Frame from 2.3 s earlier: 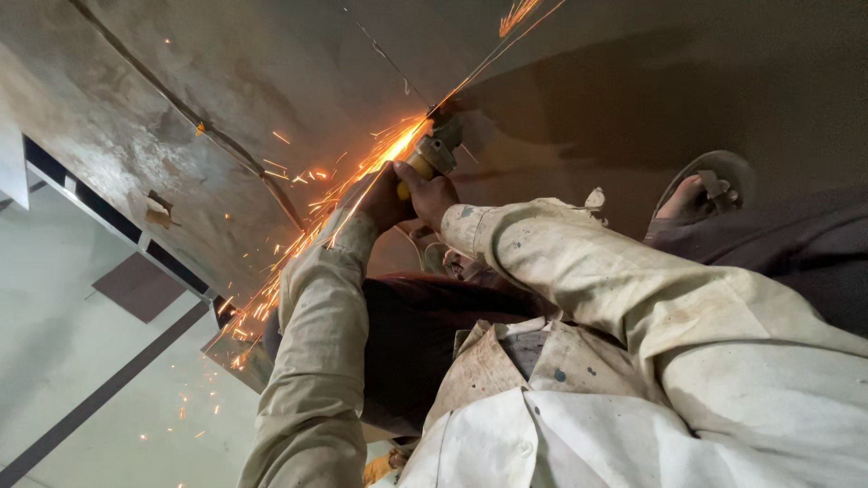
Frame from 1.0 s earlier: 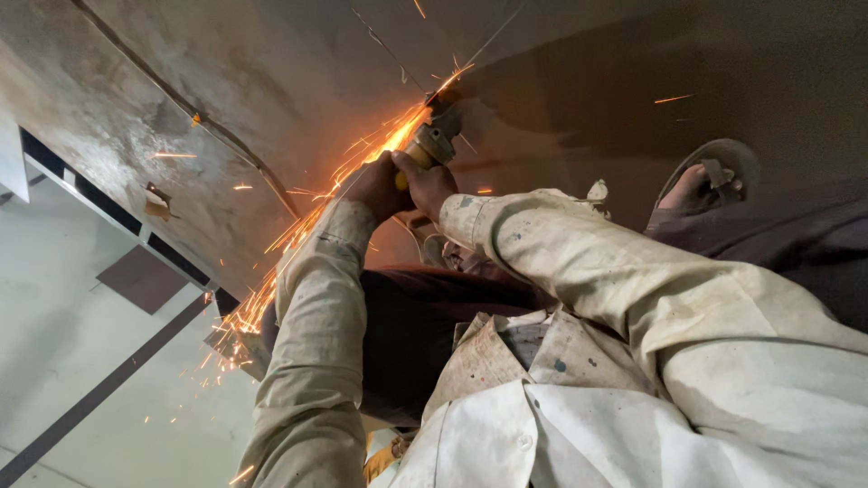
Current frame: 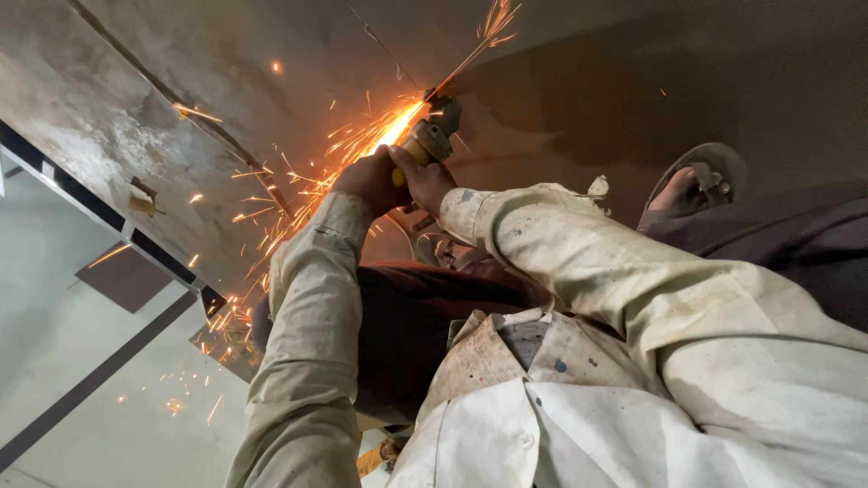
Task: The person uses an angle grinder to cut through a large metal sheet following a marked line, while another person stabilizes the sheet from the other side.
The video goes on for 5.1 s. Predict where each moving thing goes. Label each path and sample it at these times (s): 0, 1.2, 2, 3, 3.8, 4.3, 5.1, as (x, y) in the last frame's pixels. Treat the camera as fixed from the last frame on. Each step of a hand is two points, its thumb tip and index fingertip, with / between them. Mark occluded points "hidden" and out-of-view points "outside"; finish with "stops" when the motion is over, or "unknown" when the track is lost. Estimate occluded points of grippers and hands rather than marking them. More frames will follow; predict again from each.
left hand: (412, 196)/(390, 164) (405, 195)/(384, 157) (405, 206)/(379, 172) (414, 204)/(393, 171) (420, 205)/(408, 170) (424, 200)/(401, 171) (423, 203)/(396, 165)
right hand: (393, 149)/(403, 181) (371, 179)/(381, 148) (389, 162)/(394, 180) (394, 156)/(401, 166) (401, 160)/(410, 178) (399, 160)/(410, 193) (397, 157)/(407, 180)

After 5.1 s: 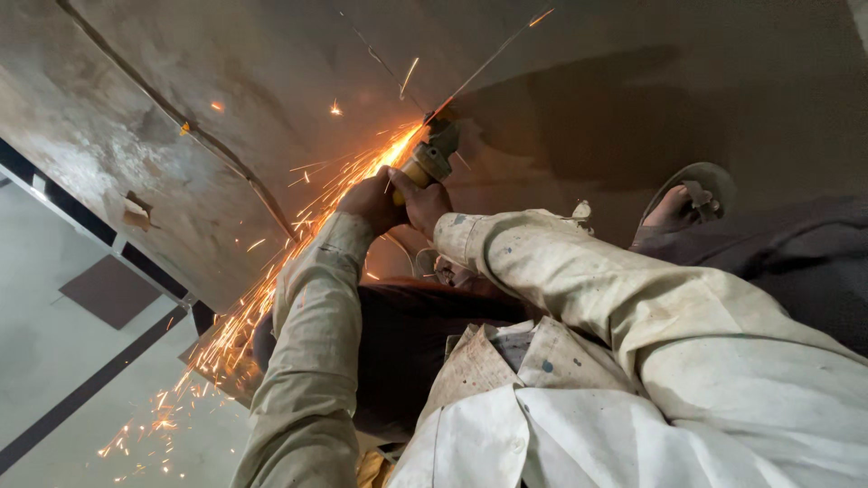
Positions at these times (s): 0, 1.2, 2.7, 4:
yellow angle grinder: (423, 165) (425, 164) (389, 198) (419, 170)
left hand: (418, 218)/(391, 181) (416, 216)/(394, 181) (354, 267)/(342, 221) (386, 232)/(368, 193)
right hand: (393, 174)/(402, 195) (395, 171)/(402, 198) (374, 195)/(379, 195) (394, 178)/(400, 176)

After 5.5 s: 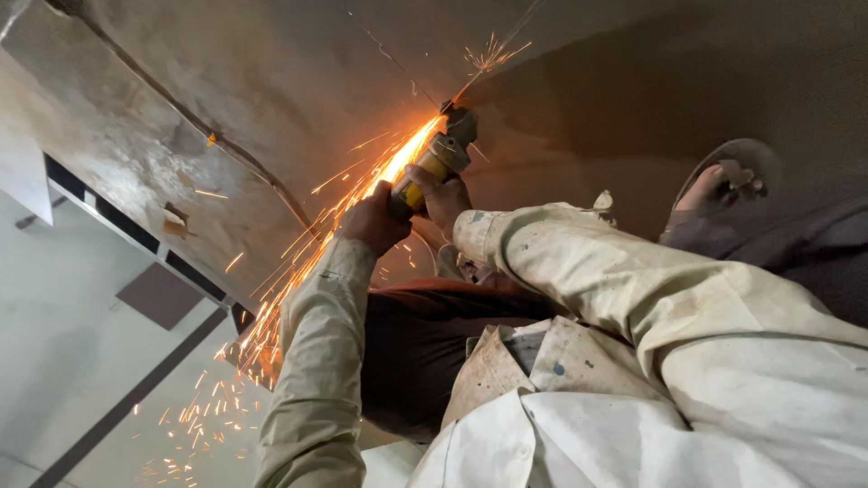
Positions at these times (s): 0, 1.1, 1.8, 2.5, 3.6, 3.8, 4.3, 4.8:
left hand: (409, 225)/(391, 198) (404, 221)/(387, 193) (400, 205)/(385, 194) (405, 222)/(392, 193) (414, 217)/(394, 191) (409, 211)/(389, 189) (418, 210)/(398, 185) (416, 209)/(395, 186)
right hand: (412, 169)/(420, 173) (397, 178)/(408, 183) (388, 178)/(425, 186) (391, 180)/(417, 187) (387, 182)/(391, 195) (389, 175)/(418, 180) (391, 179)/(400, 187) (393, 178)/(404, 182)

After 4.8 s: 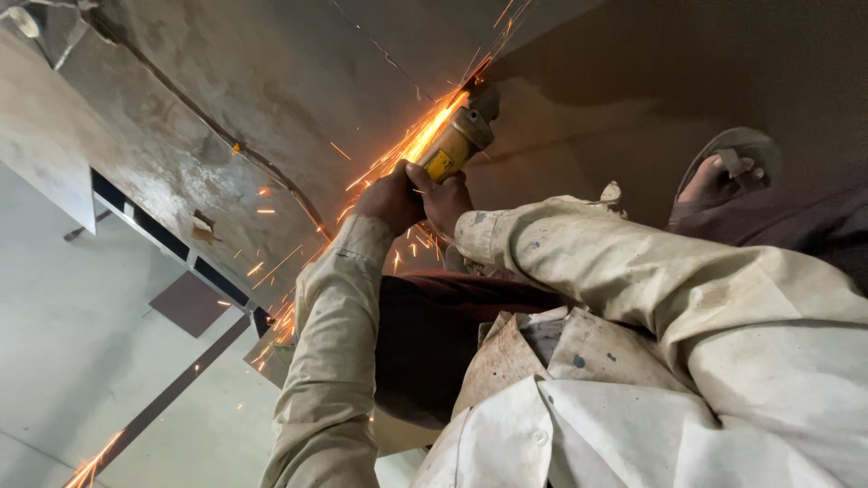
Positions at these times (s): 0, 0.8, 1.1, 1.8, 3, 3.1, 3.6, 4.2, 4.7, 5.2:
yellow angle grinder: (458, 140) (457, 142) (458, 139) (461, 135) (460, 133) (461, 133) (462, 130) (466, 127) stops
left hand: (435, 200)/(413, 177) (434, 192)/(413, 177) (430, 194)/(410, 178) (434, 191)/(412, 173) (435, 199)/(411, 173) (435, 199)/(412, 172) (431, 193)/(415, 174) (434, 191)/(415, 169) (432, 185)/(411, 165) (432, 182)/(412, 164)
right hand: (411, 168)/(422, 173) (409, 170)/(416, 176) (408, 170)/(422, 176) (412, 166)/(417, 174) (410, 165)/(434, 167) (411, 164)/(437, 166) (414, 162)/(439, 162) (415, 160)/(439, 160) (413, 154)/(438, 159) (414, 154)/(446, 158)

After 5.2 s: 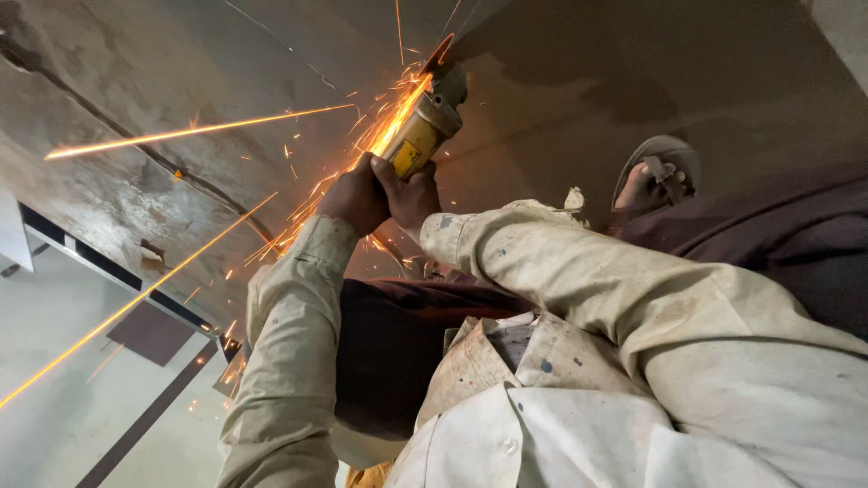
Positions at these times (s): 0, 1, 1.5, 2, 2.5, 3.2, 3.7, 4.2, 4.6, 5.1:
left hand: (397, 190)/(376, 172) (396, 190)/(381, 173) (399, 185)/(378, 166) (400, 187)/(379, 170) (401, 183)/(382, 163) (404, 181)/(384, 159) (405, 179)/(387, 160) (408, 182)/(386, 163) (406, 187)/(384, 163) (408, 176)/(390, 155)
right hand: (377, 162)/(410, 164) (376, 165)/(401, 164) (379, 156)/(398, 154) (379, 156)/(407, 155) (381, 155)/(412, 153) (381, 151)/(413, 150) (386, 148)/(413, 144) (387, 151)/(407, 148) (384, 154)/(389, 154) (382, 149)/(407, 148)

